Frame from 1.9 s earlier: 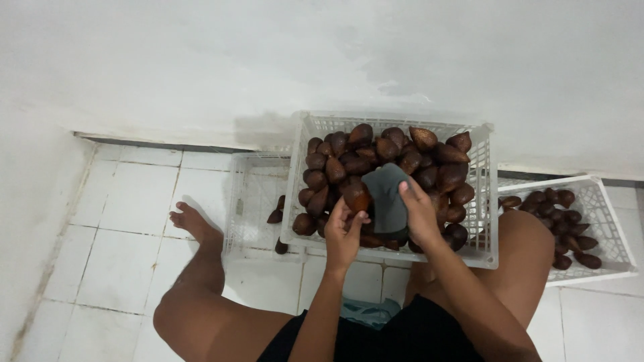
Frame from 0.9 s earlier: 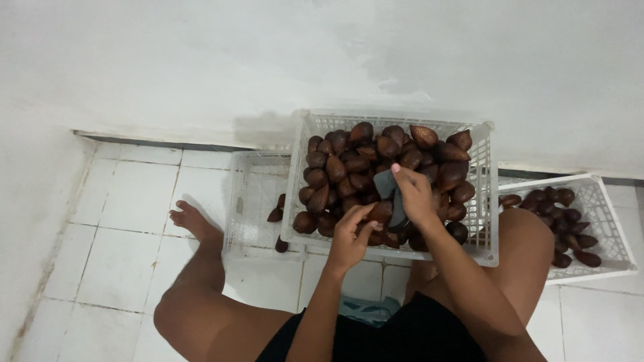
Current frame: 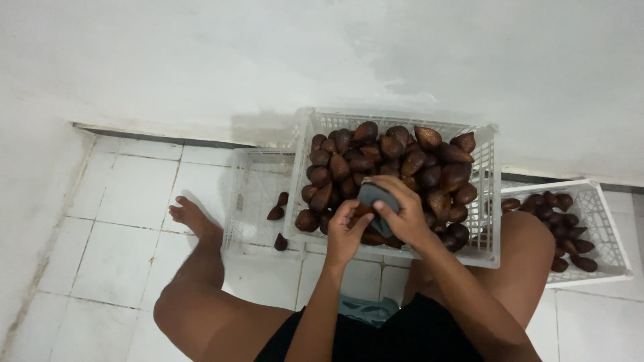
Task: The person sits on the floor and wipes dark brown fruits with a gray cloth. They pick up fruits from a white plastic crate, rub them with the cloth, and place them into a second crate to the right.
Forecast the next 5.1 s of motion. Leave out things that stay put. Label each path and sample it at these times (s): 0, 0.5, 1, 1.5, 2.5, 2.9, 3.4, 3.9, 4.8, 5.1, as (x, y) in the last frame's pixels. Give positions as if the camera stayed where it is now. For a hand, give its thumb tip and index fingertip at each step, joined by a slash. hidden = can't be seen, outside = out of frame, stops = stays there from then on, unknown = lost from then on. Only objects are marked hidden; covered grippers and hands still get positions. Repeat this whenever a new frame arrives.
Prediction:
gray cloth: (377, 203) (380, 192) (398, 206) (413, 194) (265, 244) (280, 243) (272, 231) (230, 250) (459, 184) (480, 179)
round dark brown salak fruit: (364, 209) (375, 211) (392, 217) (346, 196) (251, 232) hidden hidden hidden hidden hidden
left hand: (371, 212)/(366, 203) (381, 221)/(380, 208) (380, 223)/(386, 210) (343, 210)/(340, 200) (176, 180)/(181, 178) (173, 178)/(173, 175) (182, 184)/(178, 179) (197, 189)/(207, 191) (317, 189)/(321, 186) (349, 173)/(336, 159)
right hand: (372, 200)/(369, 180) (368, 193)/(380, 188) (387, 180)/(384, 185) (420, 167)/(414, 155) (239, 232)/(274, 225) (262, 228)/(284, 221) (255, 221)/(276, 214) (219, 245)/(221, 229) (473, 164)/(455, 163) (496, 166)/(483, 158)

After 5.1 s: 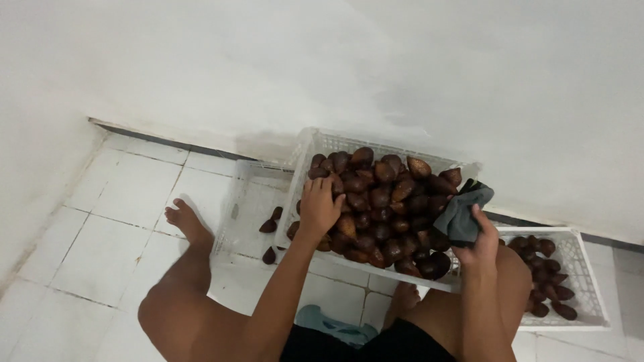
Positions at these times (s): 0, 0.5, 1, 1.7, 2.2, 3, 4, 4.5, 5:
gray cloth: (462, 213) (461, 214) (454, 217) (451, 215) (452, 215) (451, 215) (450, 215) (448, 197) (394, 211)
pointed reddish-brown salak fruit: (336, 184) (341, 182) (353, 185) (360, 192) (359, 194) (360, 202) (360, 204) (386, 207) (383, 221)
left hand: (342, 194)/(332, 180) (348, 189)/(338, 172) (364, 197)/(356, 164) (377, 207)/(363, 173) (377, 207)/(362, 174) (360, 191)/(364, 184) (366, 196)/(369, 191) (385, 216)/(387, 193) (399, 235)/(387, 221)
right hand: (476, 202)/(466, 194) (471, 204)/(467, 195) (462, 207)/(459, 197) (461, 207)/(458, 196) (460, 205)/(459, 194) (461, 207)/(460, 196) (459, 206)/(458, 196) (473, 200)/(472, 184) (412, 208)/(402, 204)

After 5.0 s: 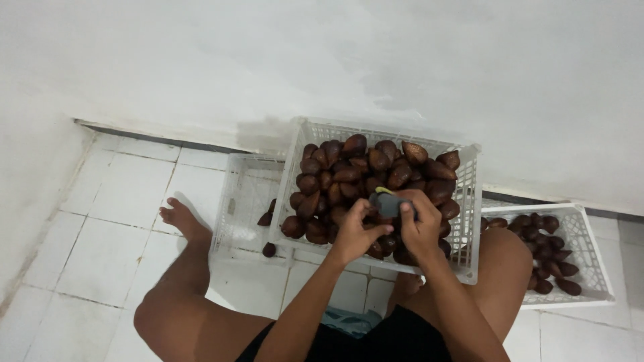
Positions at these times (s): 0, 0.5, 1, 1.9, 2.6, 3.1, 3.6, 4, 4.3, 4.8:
gray cloth: (386, 203) (453, 192) (370, 219) (407, 203) (420, 201) (394, 207) (414, 205) (406, 201) (403, 207) (439, 195)
pointed reddish-brown salak fruit: (376, 213) (390, 216) (370, 234) (384, 215) (392, 224) (386, 225) (394, 227) (389, 222) (392, 227) (390, 220)
left hand: (394, 227)/(380, 212) (389, 229)/(374, 212) (386, 231)/(374, 213) (386, 227)/(371, 213) (394, 237)/(382, 218) (384, 227)/(380, 221) (397, 240)/(388, 216) (394, 237)/(378, 217) (400, 239)/(384, 222) (392, 236)/(376, 218)
right hand: (404, 200)/(394, 195) (490, 187)/(468, 189) (370, 224)/(374, 200) (430, 180)/(419, 185) (430, 182)/(429, 203) (421, 189)/(397, 197) (442, 183)/(424, 206) (439, 179)/(413, 189) (427, 179)/(403, 198) (479, 171)/(451, 173)

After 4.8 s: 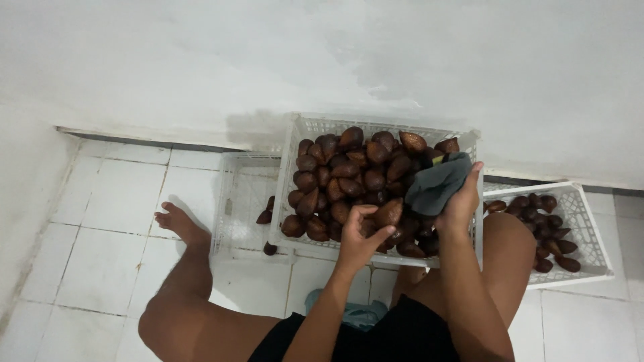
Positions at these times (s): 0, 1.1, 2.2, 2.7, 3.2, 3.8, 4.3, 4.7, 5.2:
gray cloth: (438, 184) (387, 199) (376, 214) (398, 193) (376, 217) (421, 196) (395, 210) (414, 212) (414, 207)
pointed reddish-brown salak fruit: (388, 213) (374, 215) (360, 220) (388, 218) (363, 221) (390, 219) (374, 215) stops
left hand: (392, 229)/(375, 212) (381, 224)/(376, 214) (371, 220)/(363, 213) (390, 229)/(372, 218) (374, 221)/(367, 216) (387, 228)/(378, 214) (382, 225)/(374, 202) stops
right hand: (478, 158)/(448, 161) (382, 199)/(390, 202) (355, 226)/(375, 190) (417, 180)/(409, 205) (360, 226)/(369, 196) (439, 178)/(429, 200) (383, 212)/(390, 198) (407, 214)/(413, 200) (425, 192)/(419, 195)

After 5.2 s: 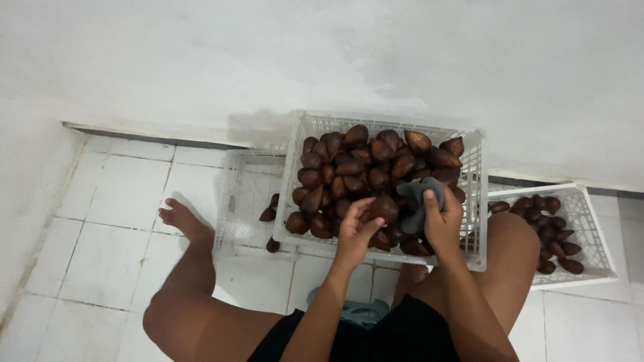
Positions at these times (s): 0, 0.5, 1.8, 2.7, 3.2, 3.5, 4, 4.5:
gray cloth: (419, 202) (420, 204) (407, 200) (427, 204) (425, 205) (410, 210) (406, 217) (405, 218)
left hand: (381, 220)/(374, 199) (383, 212)/(377, 191) (391, 222)/(393, 203) (372, 213)/(376, 192) (376, 218)/(379, 197) (373, 215)/(373, 195) (377, 217)/(373, 199) (374, 217)/(374, 200)
right hand: (430, 187)/(424, 191) (444, 193)/(433, 184) (403, 186)/(407, 203) (455, 178)/(436, 183) (448, 182)/(431, 185) (394, 202)/(404, 182) (387, 215)/(391, 190) (388, 214)/(391, 192)

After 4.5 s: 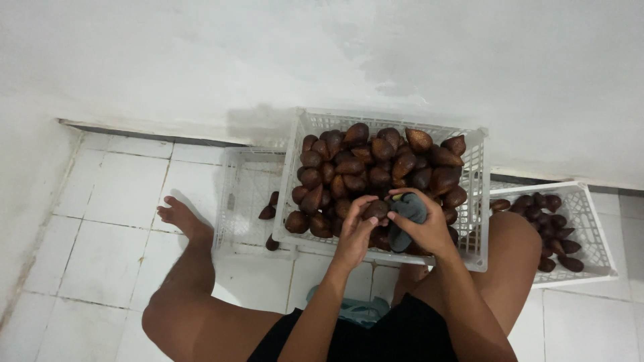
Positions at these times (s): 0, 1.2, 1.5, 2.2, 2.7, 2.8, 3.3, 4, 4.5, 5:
gray cloth: (406, 217) (419, 207) (414, 217) (410, 213) (411, 213) (410, 213) (406, 214) (404, 208) (408, 211) (398, 210)
pointed reddish-brown salak fruit: (376, 211) (381, 208) (381, 208) (384, 208) (384, 208) (384, 208) (381, 208) (379, 211) (388, 216) (382, 218)
left hand: (374, 216)/(374, 199) (387, 223)/(375, 199) (385, 221)/(375, 200) (390, 220)/(382, 197) (389, 218)/(384, 198) (389, 218)/(384, 199) (383, 216)/(379, 199) (381, 213)/(385, 205) (396, 223)/(395, 212) (389, 221)/(392, 215)
right hand: (389, 214)/(391, 191) (406, 197)/(416, 184) (399, 209)/(408, 192) (393, 210)/(404, 182) (396, 206)/(404, 184) (397, 206)/(404, 184) (391, 210)/(399, 185) (385, 216)/(399, 187) (398, 184)/(396, 204) (376, 217)/(384, 196)

